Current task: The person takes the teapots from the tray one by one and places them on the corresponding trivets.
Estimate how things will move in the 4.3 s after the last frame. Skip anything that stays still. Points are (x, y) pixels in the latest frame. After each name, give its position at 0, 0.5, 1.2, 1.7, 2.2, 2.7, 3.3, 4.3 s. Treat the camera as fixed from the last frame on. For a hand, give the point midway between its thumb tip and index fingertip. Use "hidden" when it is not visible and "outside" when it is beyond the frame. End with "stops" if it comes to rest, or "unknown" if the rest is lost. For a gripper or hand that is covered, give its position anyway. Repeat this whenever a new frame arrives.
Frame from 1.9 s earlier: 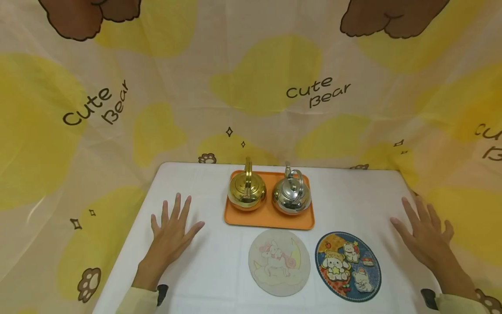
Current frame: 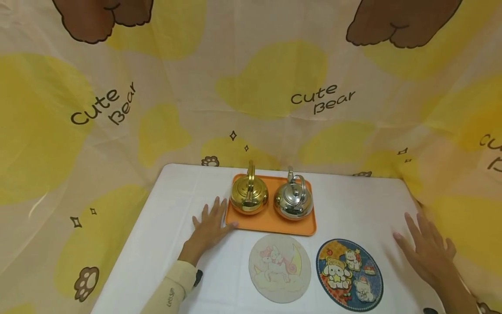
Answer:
right hand: (400, 225) (396, 222) (381, 211) (368, 207) (348, 208) (333, 206) (323, 205) (304, 208)

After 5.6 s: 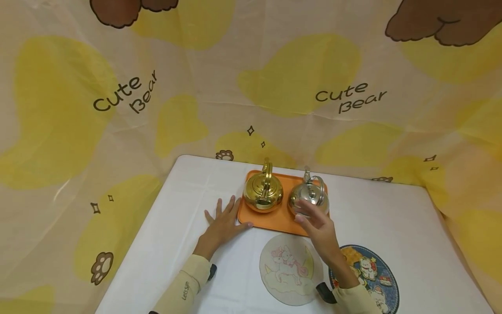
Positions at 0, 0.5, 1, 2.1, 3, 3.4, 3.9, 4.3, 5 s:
right hand: (296, 209) (287, 205) (282, 199) (269, 189) (263, 187) stops

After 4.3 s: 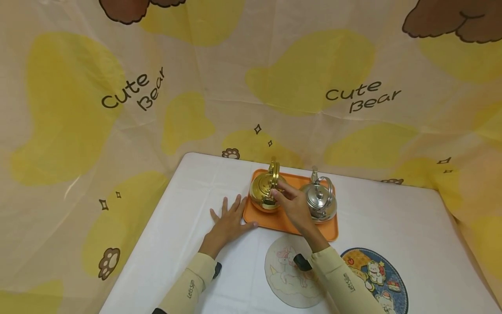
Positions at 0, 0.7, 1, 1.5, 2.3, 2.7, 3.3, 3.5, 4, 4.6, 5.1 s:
gold teapot: (268, 191) (269, 193) (269, 193) (270, 194) (272, 195) (274, 198) (278, 203) (280, 206) (285, 213) (290, 224) (293, 236)
right hand: (270, 185) (271, 187) (272, 186) (273, 186) (277, 191) (279, 194) (284, 201) (286, 204) (293, 213) (300, 227) (302, 240)

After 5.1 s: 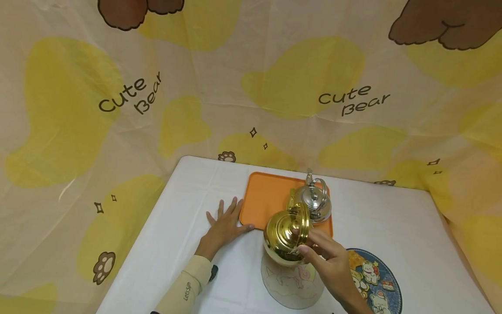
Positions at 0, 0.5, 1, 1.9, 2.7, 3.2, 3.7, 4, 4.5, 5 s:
gold teapot: (288, 235) (294, 245) (296, 252) (295, 260) (296, 264) stops
right hand: (296, 240) (303, 249) (304, 257) (303, 269) (300, 275) (302, 274) (310, 272) (315, 266) (325, 251) (333, 236)

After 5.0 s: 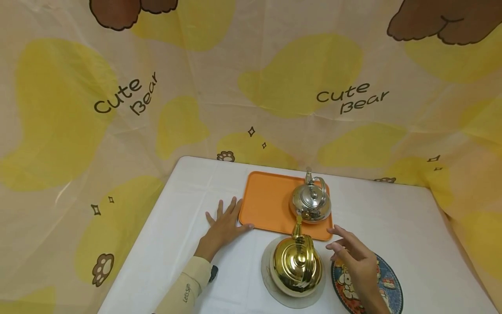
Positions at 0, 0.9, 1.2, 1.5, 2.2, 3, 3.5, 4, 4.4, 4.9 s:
right hand: (332, 235) (331, 224) (330, 220) (329, 214) (328, 205) (321, 199) stops

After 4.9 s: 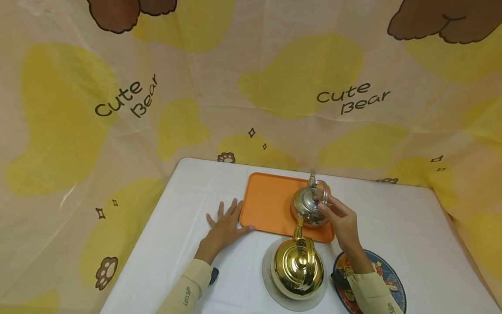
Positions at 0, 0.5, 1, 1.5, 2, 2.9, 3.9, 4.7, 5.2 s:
silver teapot: (312, 204) (314, 205) (317, 203) (320, 205) (325, 208) (336, 215) (350, 226) (360, 235) (366, 243)
right hand: (320, 200) (322, 201) (327, 200) (331, 201) (335, 204) (347, 213) (364, 226) (377, 238) (387, 246)

